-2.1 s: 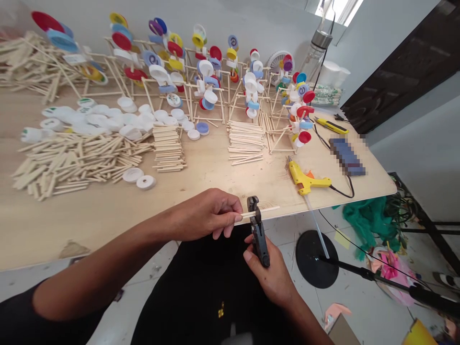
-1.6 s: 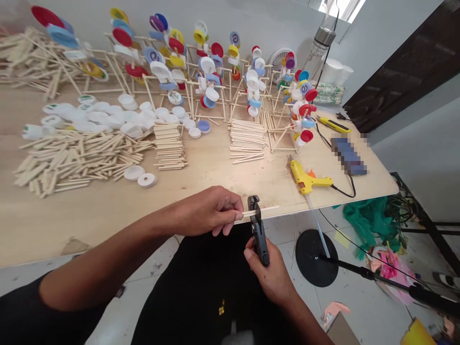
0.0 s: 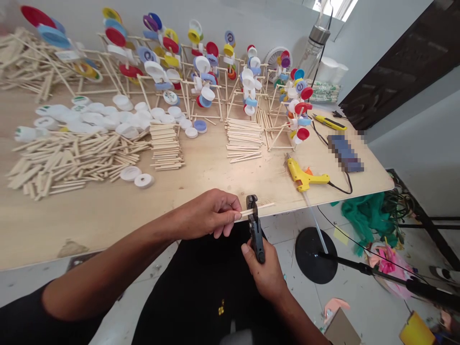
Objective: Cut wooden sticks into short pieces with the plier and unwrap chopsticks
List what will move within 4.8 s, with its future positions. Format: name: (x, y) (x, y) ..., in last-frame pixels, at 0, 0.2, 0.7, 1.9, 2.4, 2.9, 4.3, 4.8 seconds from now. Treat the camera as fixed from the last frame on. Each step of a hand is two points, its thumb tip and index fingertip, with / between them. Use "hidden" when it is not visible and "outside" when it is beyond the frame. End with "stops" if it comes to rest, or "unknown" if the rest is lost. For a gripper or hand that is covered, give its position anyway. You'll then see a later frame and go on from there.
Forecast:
short wooden stick: (244, 214) (243, 213) (239, 209) (215, 201) (235, 214) (234, 221) (238, 218) (237, 211)
left hand: (245, 218)/(238, 225) (245, 215)/(236, 223) (251, 206)/(237, 217) (218, 206)/(214, 211) (238, 210)/(237, 214) (233, 205)/(238, 211) (232, 212)/(238, 218) (244, 209)/(239, 225)

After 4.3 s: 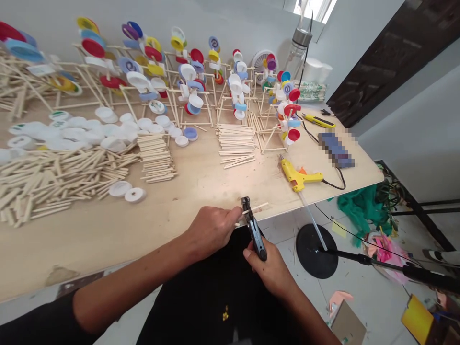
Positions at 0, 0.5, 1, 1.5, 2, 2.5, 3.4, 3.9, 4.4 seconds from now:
left hand: (229, 219)/(236, 224) (242, 214)/(237, 231) (243, 215)/(243, 229) (243, 215)/(241, 230) (238, 216)/(235, 230) (228, 214)/(231, 224) (229, 211)/(233, 216) (231, 215)/(232, 224) (232, 216)/(235, 220)

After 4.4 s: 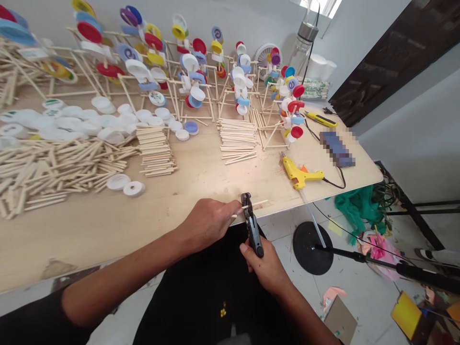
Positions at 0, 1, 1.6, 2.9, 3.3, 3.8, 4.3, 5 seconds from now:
black cutting pliers: (252, 225) (252, 224) (250, 226) (235, 232) (238, 223) (240, 231) (227, 248) (237, 244)
long wooden stick: (252, 205) (250, 204) (251, 206) (233, 213) (233, 208) (199, 197) (218, 223) hidden
short wooden stick: (234, 216) (234, 215) (235, 221) (217, 235) (215, 231) (181, 201) (202, 205) hidden
left hand: (233, 212)/(236, 216) (233, 211)/(235, 216) (232, 208)/(235, 211) (203, 229)/(215, 227) (202, 224)/(210, 229) (206, 197)/(212, 206) (229, 218)/(227, 231) (93, 168)/(93, 172)
right hand: (240, 245)/(245, 253) (241, 244)/(248, 255) (240, 243)/(248, 255) (236, 249)/(242, 256) (241, 242)/(247, 248) (228, 258)/(243, 271) (228, 276)/(245, 276) (234, 269)/(249, 268)

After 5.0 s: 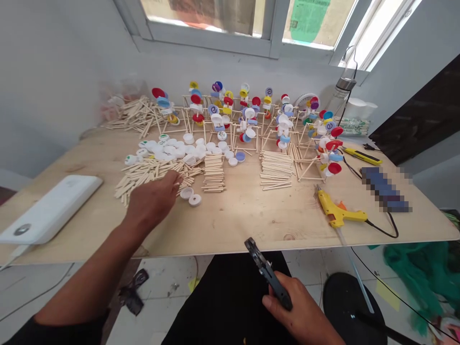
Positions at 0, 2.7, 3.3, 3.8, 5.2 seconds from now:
black cutting pliers: (267, 272) hidden (276, 210) stops
short wooden stick: hidden (252, 177) (233, 167) (250, 181) hidden
left hand: (180, 182)/(177, 185) (259, 173)/(263, 177) (243, 159)/(249, 164) (250, 182)/(251, 182) (239, 169)/(240, 176)

